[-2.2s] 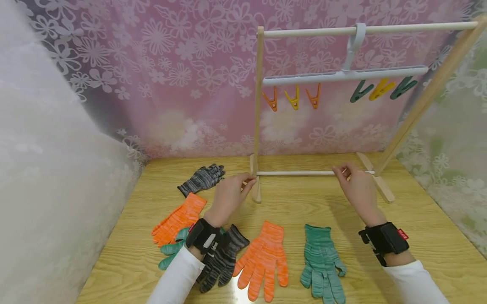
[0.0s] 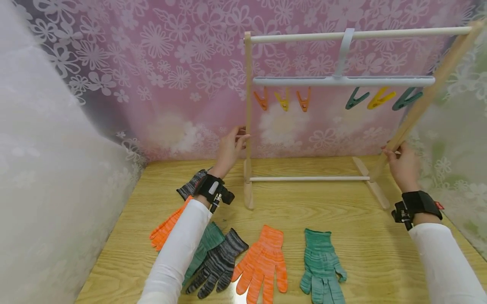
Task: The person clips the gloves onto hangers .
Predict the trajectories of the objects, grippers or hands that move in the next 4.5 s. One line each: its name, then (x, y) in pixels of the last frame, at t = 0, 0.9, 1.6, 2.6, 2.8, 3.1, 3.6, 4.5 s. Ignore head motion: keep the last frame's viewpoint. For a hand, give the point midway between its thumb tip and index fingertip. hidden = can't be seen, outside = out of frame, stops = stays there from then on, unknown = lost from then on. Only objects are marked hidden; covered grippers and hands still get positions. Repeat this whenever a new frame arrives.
wooden rack with white rails: (326, 36) (298, 38) (279, 41) (259, 44) (257, 45) (255, 46) (252, 47) (251, 45)
pale blue hanger with colored clips: (339, 80) (312, 84) (296, 86) (277, 91) (273, 91) (272, 92) stops
left hand: (253, 132) (231, 135) (216, 137) (199, 145) (198, 146) (196, 146) (193, 147) (191, 144)
right hand: (389, 146) (370, 150) (357, 153) (346, 157) (344, 158) stops

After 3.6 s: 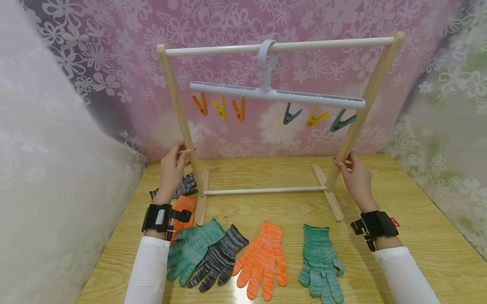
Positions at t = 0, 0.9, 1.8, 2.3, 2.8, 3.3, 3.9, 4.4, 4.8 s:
green knit glove: (320, 262) (320, 262) (320, 262) (320, 262) (320, 262) (320, 262) (319, 258) (319, 250) (322, 237)
left hand: (195, 146) (192, 143) (281, 120) (344, 124) (354, 119) (371, 124) (365, 133) (354, 137) (351, 139)
right hand: (340, 157) (339, 156) (362, 160) (349, 174) (334, 192) (324, 222) (324, 234) (323, 225) (326, 207)

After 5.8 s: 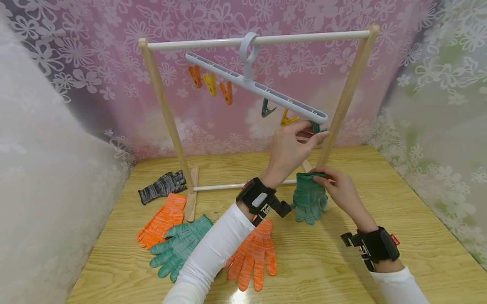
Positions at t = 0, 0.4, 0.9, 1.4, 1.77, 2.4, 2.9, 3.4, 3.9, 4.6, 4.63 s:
green knit glove: (310, 197) (308, 184) (309, 177) (307, 171) (306, 168) (308, 168) (312, 167) (307, 167) (306, 167) (303, 163) (303, 163)
left hand: (328, 133) (325, 134) (322, 134) (318, 134) (318, 132) (319, 131) (317, 133) (317, 139) (316, 138) (294, 126) (293, 125)
right hand: (315, 174) (318, 165) (320, 155) (320, 149) (320, 146) (321, 144) (320, 140) (320, 141) (321, 149) (320, 162) (320, 163)

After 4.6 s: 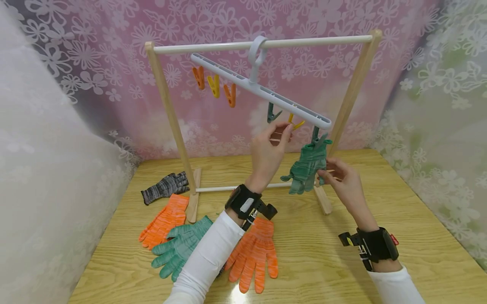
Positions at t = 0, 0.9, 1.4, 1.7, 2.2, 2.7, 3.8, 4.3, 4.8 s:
orange knit glove: (254, 253) (254, 253) (254, 253) (254, 253) (255, 252) (254, 252) (276, 222) (282, 207) (283, 194)
left hand: (296, 127) (306, 122) (307, 126) (304, 128) stops
right hand: (323, 166) (311, 193) (281, 207) (271, 215) (267, 225) (268, 226) (292, 199) (301, 180) (308, 165)

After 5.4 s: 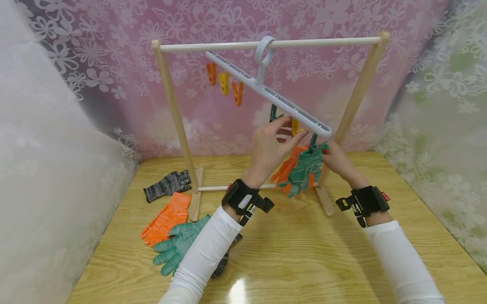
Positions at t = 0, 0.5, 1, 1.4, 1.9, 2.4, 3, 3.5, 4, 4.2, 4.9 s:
orange knit glove: (288, 168) (291, 159) (286, 161) (281, 163) (279, 163) (281, 161) stops
left hand: (305, 129) (306, 127) (300, 127) (295, 125) (294, 124) (294, 125) (297, 129) (294, 138) (292, 149) (291, 151) (263, 157)
right hand: (317, 150) (312, 135) unknown

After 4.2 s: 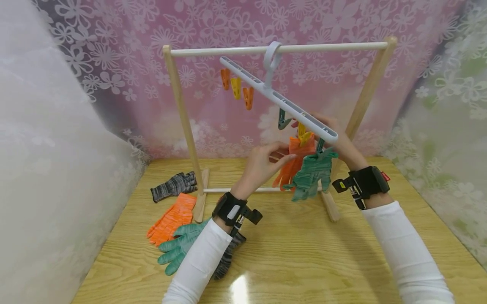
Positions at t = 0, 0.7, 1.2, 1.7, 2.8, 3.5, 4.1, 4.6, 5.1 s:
black and gray knit glove: (228, 257) (228, 257) (228, 257) (216, 257) (236, 238) (237, 237) (241, 232) (245, 207) (241, 189)
green knit glove: (179, 243) (179, 243) (179, 243) (179, 243) (202, 222) (198, 226) (216, 233) (222, 225) (222, 224)
left hand: (297, 154) (268, 159) (246, 185) (241, 231) (257, 218) (252, 216) (255, 207) (252, 185) (252, 168)
right hand: (305, 122) (288, 117) (285, 119) (289, 114) (289, 115) (289, 115) (287, 122) stops

